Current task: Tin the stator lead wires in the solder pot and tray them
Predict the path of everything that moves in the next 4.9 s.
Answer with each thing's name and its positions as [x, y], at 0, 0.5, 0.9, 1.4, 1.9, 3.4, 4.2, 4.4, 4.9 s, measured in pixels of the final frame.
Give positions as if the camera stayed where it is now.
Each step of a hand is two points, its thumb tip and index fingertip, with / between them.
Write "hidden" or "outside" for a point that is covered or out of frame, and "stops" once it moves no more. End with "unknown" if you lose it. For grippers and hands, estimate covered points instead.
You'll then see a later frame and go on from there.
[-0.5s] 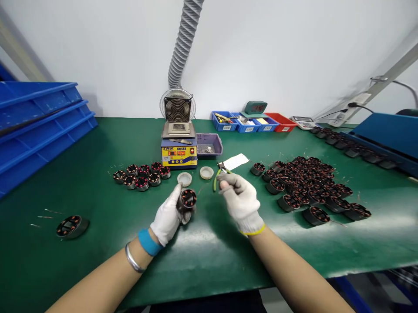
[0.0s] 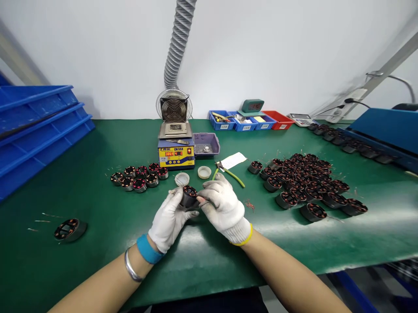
black stator with copper windings: [189, 197] [198, 219] [198, 219] [200, 220] [194, 215] [212, 188] [194, 169] [190, 167] [180, 161]
left hand: [166, 189]/[165, 189] [180, 197]/[183, 207] [183, 197]/[186, 205] [188, 211]/[191, 213] [184, 206]/[188, 204] [157, 185]/[156, 197] [185, 213]/[185, 216] stops
right hand: [182, 196]/[180, 196] [184, 205]/[182, 209] [186, 209]/[182, 212] [189, 207]/[184, 209] [206, 186]/[202, 181] [190, 195]/[192, 177] [178, 177]/[177, 163] [177, 173]/[172, 162] [169, 164]/[167, 164]

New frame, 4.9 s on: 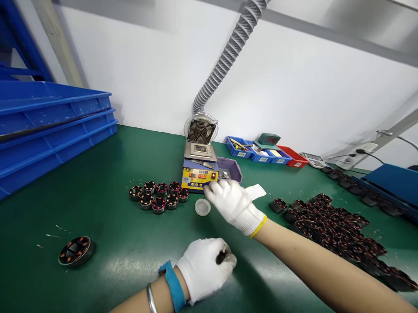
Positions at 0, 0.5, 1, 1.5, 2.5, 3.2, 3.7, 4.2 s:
black stator with copper windings: [209, 190] [214, 132] [212, 132] [214, 133] [214, 230] [73, 278] [56, 276] [56, 276]
left hand: [212, 255]/[209, 259] [212, 253]/[210, 256] [214, 251]/[210, 253] [212, 249]/[209, 251] [216, 236]/[198, 214] [53, 286]/[18, 274] [171, 304]/[164, 253] [222, 251]/[207, 228]
right hand: [195, 191]/[189, 188] [194, 141]/[190, 141] [187, 139]/[192, 136] [189, 139]/[193, 131] [193, 230]/[200, 216] [174, 264]/[181, 227] [238, 200]/[248, 185] [239, 203]/[235, 191]

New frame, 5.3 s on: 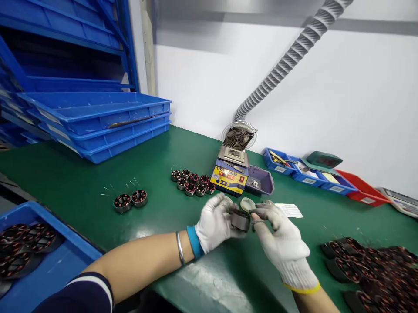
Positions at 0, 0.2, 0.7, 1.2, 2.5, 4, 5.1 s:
black stator with copper windings: [240, 221] [235, 225] [246, 225] [279, 231] [279, 227] [274, 221] [263, 220]
right hand: [236, 213]/[231, 213] [229, 209]/[224, 213] [230, 212]/[229, 216] [234, 213]/[235, 218] [215, 219]/[215, 199] [216, 205]/[223, 197] [216, 212]/[225, 199]

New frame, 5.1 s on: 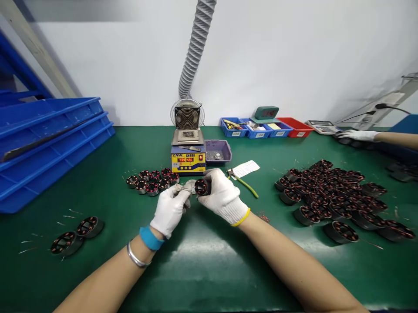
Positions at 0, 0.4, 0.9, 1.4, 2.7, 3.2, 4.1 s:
black stator with copper windings: [203, 187] [212, 178] [206, 177] [210, 172] [198, 114] [195, 111] [166, 210]
left hand: [172, 186]/[167, 193] [201, 230]/[194, 230] [209, 240]/[203, 241] [209, 237]/[203, 241] [206, 225]/[204, 227] [206, 224]/[204, 225] [180, 270]/[171, 274]
right hand: [181, 192]/[186, 177] [190, 186]/[189, 173] [185, 189]/[183, 175] [189, 182]/[181, 171] [176, 128]/[175, 120] [169, 121]/[176, 121] [145, 241]/[144, 205]

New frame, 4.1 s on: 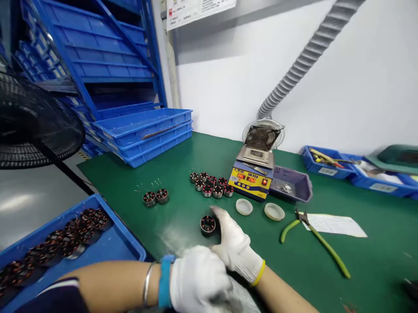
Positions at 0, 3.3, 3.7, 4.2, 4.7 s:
black stator with copper windings: [208, 226] [164, 188] stops
black stator with copper windings: hidden hidden [247, 221] [250, 226] [270, 250]

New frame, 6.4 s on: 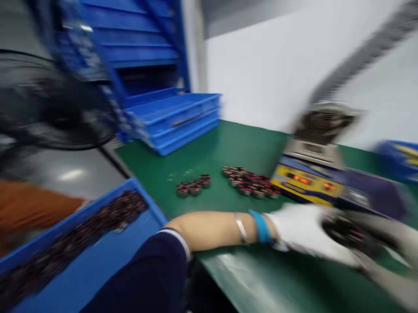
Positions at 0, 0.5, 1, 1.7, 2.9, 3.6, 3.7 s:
black stator with copper windings: [343, 231] [368, 233] [402, 234] [416, 258] [409, 255] [342, 230] [342, 231]

